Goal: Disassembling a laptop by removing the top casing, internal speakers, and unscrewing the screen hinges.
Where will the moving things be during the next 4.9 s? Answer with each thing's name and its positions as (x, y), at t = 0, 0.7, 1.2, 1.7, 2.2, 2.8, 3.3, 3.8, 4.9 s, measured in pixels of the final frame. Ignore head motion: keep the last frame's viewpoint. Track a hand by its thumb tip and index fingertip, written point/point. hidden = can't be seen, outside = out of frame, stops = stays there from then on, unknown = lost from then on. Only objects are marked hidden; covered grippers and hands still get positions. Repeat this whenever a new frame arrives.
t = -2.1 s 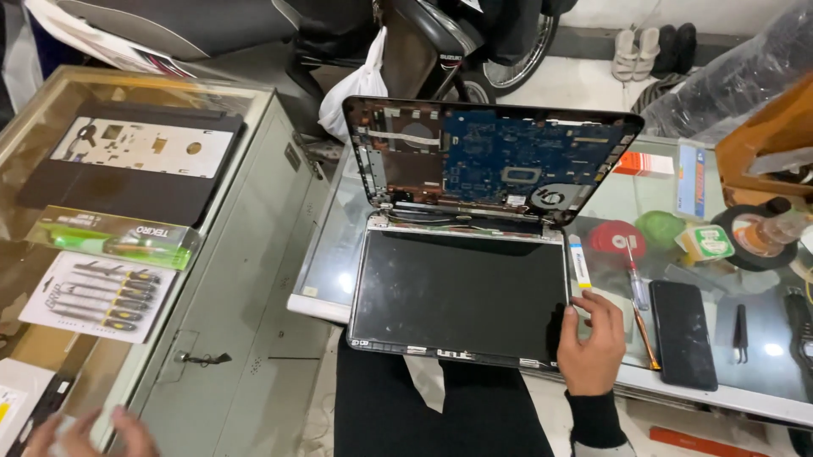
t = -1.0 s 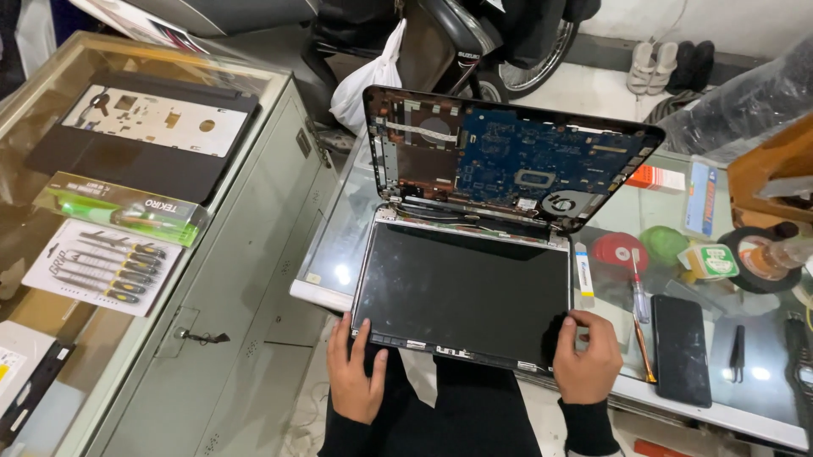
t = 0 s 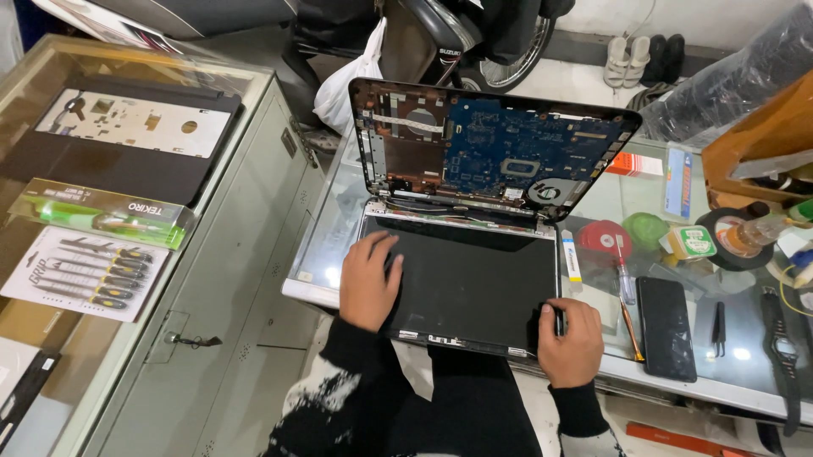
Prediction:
display cable with black connector: hidden hidden hidden (385, 259) (375, 252) (342, 242) (344, 252) stops
left hand: (397, 257)/(395, 238) (404, 224)/(414, 217) (382, 213)/(379, 203) (372, 262)/(366, 254) (364, 278)/(364, 266) (316, 247)/(306, 240) (330, 256)/(321, 237) (423, 287)/(414, 260) (498, 397)/(510, 357)
right hand: (550, 308)/(549, 305) (558, 308)/(554, 308) (557, 310)/(554, 310) (558, 312)/(555, 312) (557, 309)/(553, 310) (556, 310)/(553, 310) (606, 301)/(615, 296) (617, 284)/(632, 283) (610, 276)/(617, 273)

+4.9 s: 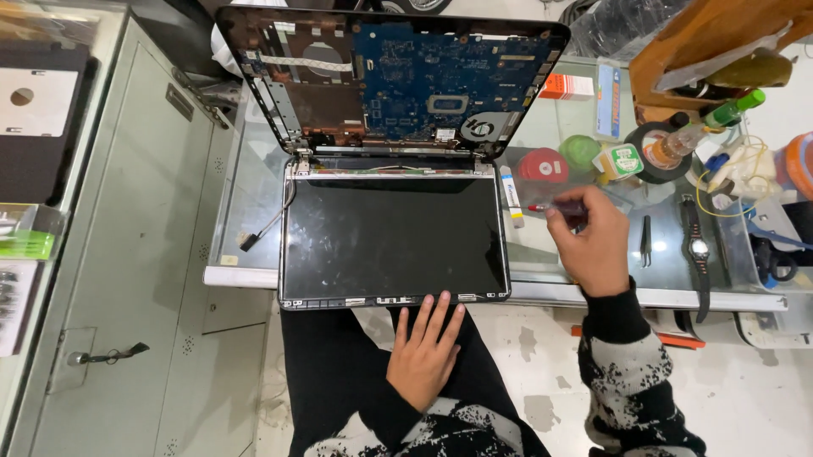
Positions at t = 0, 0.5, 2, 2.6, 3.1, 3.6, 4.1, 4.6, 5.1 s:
screwdriver with clear and red handle: (554, 208) (547, 254) (535, 302) (530, 302) (514, 296) (514, 294) (514, 292) (609, 268) (624, 293)
left hand: (457, 344)/(463, 306) (453, 346)/(455, 313) (494, 306)/(497, 310) (491, 321)/(489, 320) (487, 296)/(495, 292) (485, 288)/(492, 294) (492, 282)/(496, 291) stops
right hand: (553, 211)/(559, 207) (549, 257)/(554, 249) (536, 297)/(543, 295) (530, 306)/(529, 298) (513, 306)/(523, 292) (520, 294)/(531, 294) (525, 312)/(517, 282) (617, 273)/(620, 263) (629, 293)/(634, 288)

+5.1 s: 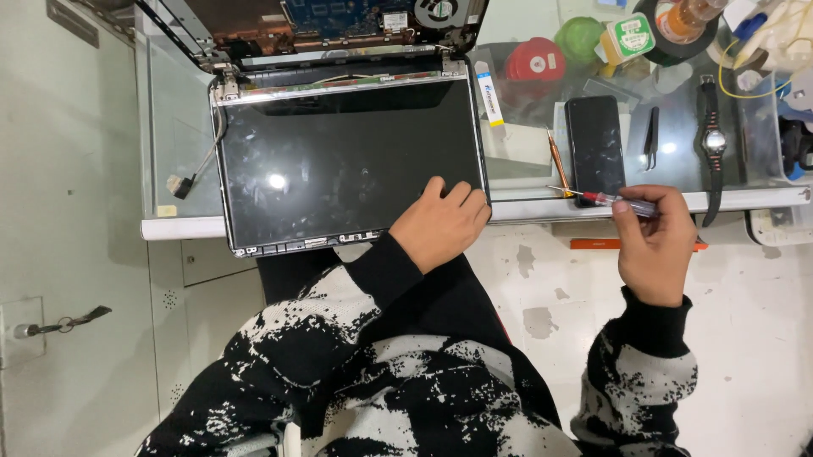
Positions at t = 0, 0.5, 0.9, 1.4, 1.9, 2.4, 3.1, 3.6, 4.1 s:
screwdriver with clear and red handle: (615, 202) (607, 195) (696, 149) (706, 148) (538, 159) (242, 253) (235, 259) (218, 270) hidden
left hand: (466, 207)/(464, 217) (461, 203)/(456, 210) (541, 125)/(524, 121) (529, 103)/(533, 65) (243, 280)/(220, 271) (232, 265)/(215, 253) (237, 264)/(219, 253) (235, 265)/(218, 257) (232, 270)/(208, 259)
right hand: (621, 202)/(627, 195) (618, 193)/(622, 188) (711, 154)/(712, 152) (718, 157)/(717, 157) (552, 201)/(533, 155) (244, 252)/(250, 246) (235, 257)/(244, 250) (218, 265)/(231, 263) (203, 275)/(223, 263)

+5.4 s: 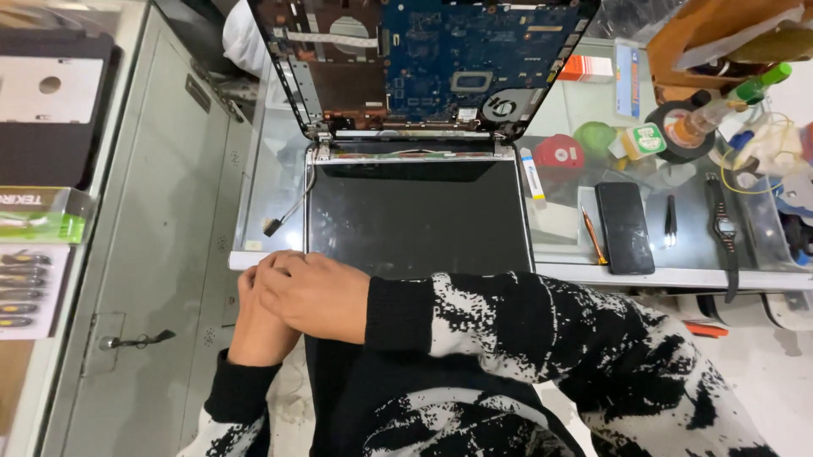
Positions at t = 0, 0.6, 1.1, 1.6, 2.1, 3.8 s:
screwdriver with clear and red handle: hidden hidden hidden (571, 239) (707, 231) hidden
left hand: (326, 290)/(320, 264) (305, 297)/(312, 261) (307, 299)/(323, 259) (322, 285)/(314, 282) (315, 284)/(318, 285) (310, 189)/(303, 169)
right hand: (278, 295)/(277, 289) (290, 290)/(278, 269) (312, 283)/(295, 273) (577, 242)/(580, 236) (719, 231)/(721, 237) (677, 241)/(691, 211)

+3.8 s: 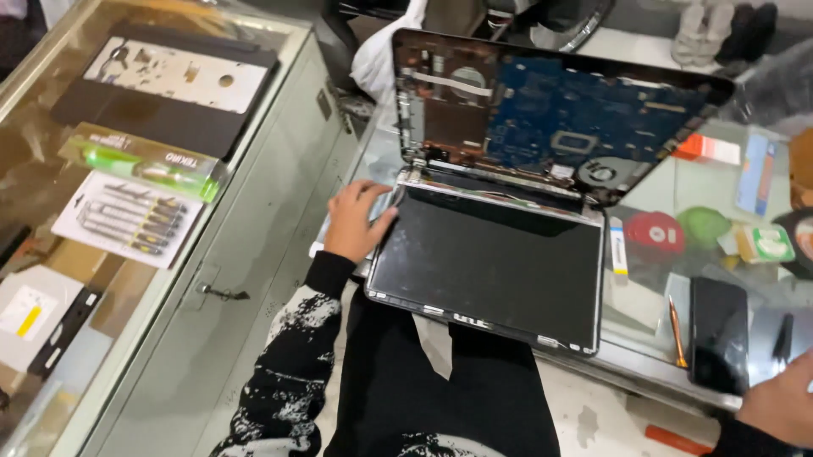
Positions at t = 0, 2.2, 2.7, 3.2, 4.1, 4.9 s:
screwdriver with clear and red handle: hidden hidden (402, 175) (400, 171) (397, 164) (579, 228)
left hand: (393, 207)/(392, 187) (383, 201)/(388, 185) (395, 187)/(398, 188) (395, 183)/(398, 186) (394, 185)/(395, 182) (403, 182)/(399, 179)

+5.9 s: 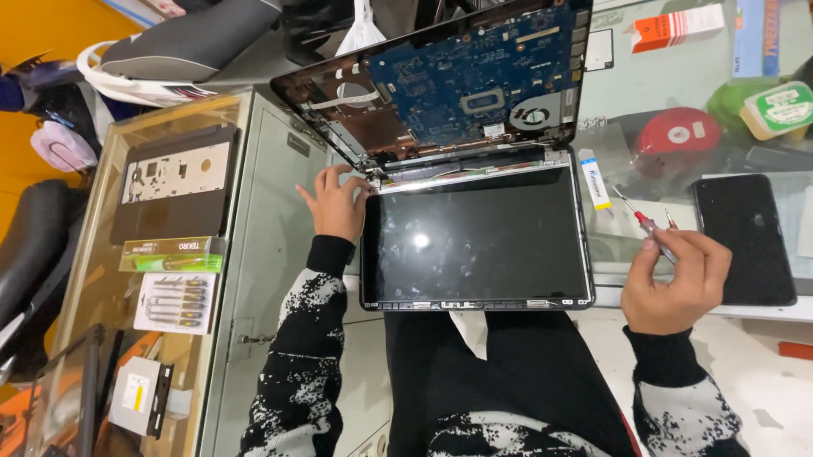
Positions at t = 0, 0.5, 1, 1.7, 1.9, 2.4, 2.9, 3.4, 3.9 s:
screwdriver with clear and red handle: (652, 231) (651, 229) (659, 231) (688, 237) (686, 239) (641, 240) (626, 230) (630, 230) (636, 230)
left hand: (364, 190)/(366, 193) (356, 187)/(359, 191) (371, 195)/(362, 193) (639, 173)/(632, 163) (594, 191)/(588, 160) (359, 258)/(350, 244) (354, 230)/(356, 213) (355, 180)/(334, 157) (360, 171)/(358, 165)
right hand: (662, 237)/(661, 231) (659, 237)/(661, 230) (663, 238)/(664, 234) (688, 242)/(694, 240) (687, 245)/(695, 243) (641, 238)/(653, 241) (624, 234)/(636, 232) (629, 233)/(642, 230) (632, 232)/(649, 228)

